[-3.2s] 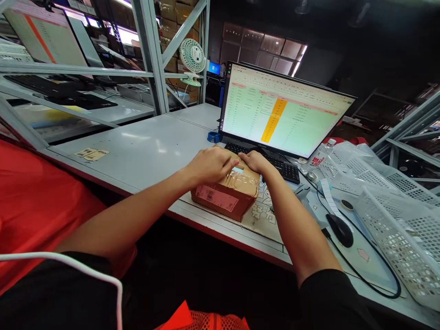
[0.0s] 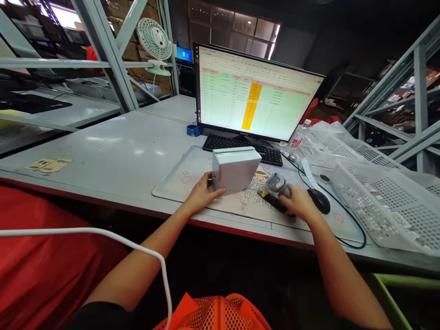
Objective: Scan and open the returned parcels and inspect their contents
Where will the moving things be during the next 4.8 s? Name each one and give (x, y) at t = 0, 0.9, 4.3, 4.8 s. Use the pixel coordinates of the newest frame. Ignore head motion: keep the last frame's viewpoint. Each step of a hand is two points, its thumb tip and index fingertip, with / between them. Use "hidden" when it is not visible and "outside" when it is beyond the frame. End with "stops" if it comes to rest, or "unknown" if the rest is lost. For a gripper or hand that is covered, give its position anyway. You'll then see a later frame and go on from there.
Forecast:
grey barcode scanner: (280, 188) (287, 174) (299, 182) (285, 177)
right hand: (280, 197)/(282, 194) (282, 167)/(287, 165) (354, 192)/(350, 190) (282, 179)/(290, 171)

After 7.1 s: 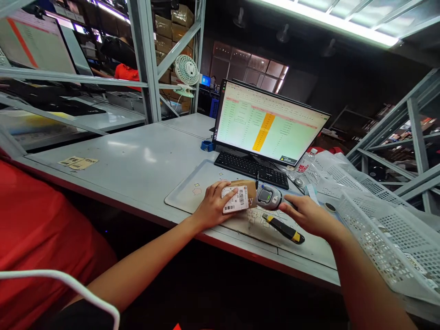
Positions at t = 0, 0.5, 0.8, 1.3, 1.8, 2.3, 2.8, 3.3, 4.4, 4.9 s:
black and yellow utility knife: (284, 228) (284, 228) (284, 228) (284, 228) (284, 228) (284, 228) (284, 228) (280, 228) (265, 200) (262, 209)
grey barcode scanner: (274, 199) (288, 194) (290, 197) (294, 202) stops
small cardboard box with white label: (239, 196) (234, 189) (235, 189) (240, 189) (242, 194) (242, 193) (242, 188) (247, 199) (231, 192) (232, 192)
left hand: (235, 210)/(238, 189) (230, 196)/(234, 178) (231, 196)/(231, 179) (233, 204)/(239, 184) (234, 207)/(242, 189) (234, 206)/(241, 189) (233, 201)/(240, 188) (235, 209)/(239, 204) (230, 179)/(228, 179) (230, 179)/(228, 180)
right hand: (276, 203)/(280, 211) (282, 193)/(291, 198) (283, 173)/(283, 174) (264, 181)/(268, 177) (261, 181)/(265, 176) (259, 183)/(263, 175) (272, 172)/(273, 168) (275, 228)/(275, 220) (257, 190)/(252, 191) (256, 198)/(253, 202)

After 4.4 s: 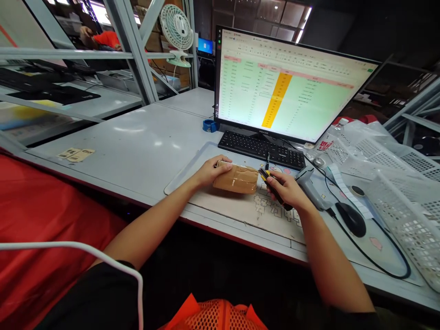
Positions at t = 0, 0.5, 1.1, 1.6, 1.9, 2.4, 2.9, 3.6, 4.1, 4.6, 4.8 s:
black and yellow utility knife: (275, 189) (273, 201) (291, 201) (288, 199) (284, 201) (284, 199) (285, 212) hidden hidden (303, 213) (303, 213)
small cardboard box with white label: (235, 180) (236, 179) (227, 169) (237, 171) (239, 175) (245, 188) (243, 186) (240, 179) (241, 180) (247, 190) (247, 191)
left hand: (232, 166)/(231, 165) (232, 165)/(231, 165) (222, 157)/(213, 175) (230, 185)/(232, 158) (235, 193)/(230, 173) (231, 201)/(239, 183) (229, 198)/(235, 178) (231, 197)/(230, 168) (230, 197)/(231, 166) (230, 202)/(244, 191) (230, 201)/(246, 192)
right hand: (266, 178)/(260, 177) (264, 187)/(260, 190) (273, 187)/(269, 186) (272, 188)/(273, 175) (270, 192)/(269, 174) (271, 194)/(268, 174) (272, 211)/(266, 191) (248, 186)/(228, 176) (295, 203)/(288, 191) (254, 204)/(248, 190) (253, 207)/(249, 194)

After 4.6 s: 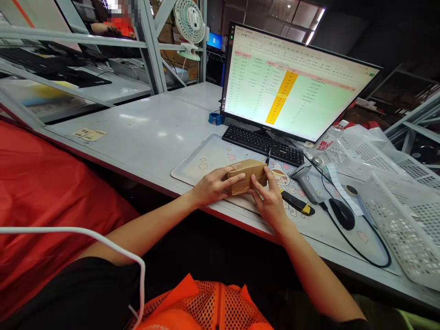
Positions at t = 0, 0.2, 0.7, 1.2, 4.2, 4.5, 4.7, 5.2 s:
small cardboard box with white label: (247, 177) (247, 178) (245, 172) (240, 170) hidden hidden hidden hidden
left hand: (231, 187)/(245, 176) (230, 186)/(246, 177) (243, 182)/(243, 166) (244, 163)/(244, 157) (221, 173)/(212, 165) (231, 185)/(219, 189) (243, 192)/(231, 196) (228, 188)/(223, 162)
right hand: (252, 190)/(248, 177) (251, 194)/(248, 181) (250, 185)/(246, 175) (246, 175)/(242, 165) (424, 288)/(376, 266) (341, 236)/(320, 232) (321, 226)/(309, 228) (249, 174)/(249, 171)

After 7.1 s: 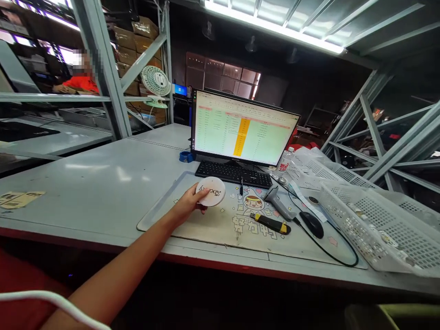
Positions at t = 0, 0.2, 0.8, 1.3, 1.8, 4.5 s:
grey barcode scanner: (278, 202) (278, 202) (277, 200) (260, 196) (270, 195) (278, 202)
round white case: (210, 191) (223, 187) (230, 214) (232, 214) (227, 206) hidden
left hand: (211, 189)/(210, 188) (224, 188)/(221, 184) (229, 229)/(231, 213) (230, 226)/(236, 218) (228, 216)/(230, 207) unknown

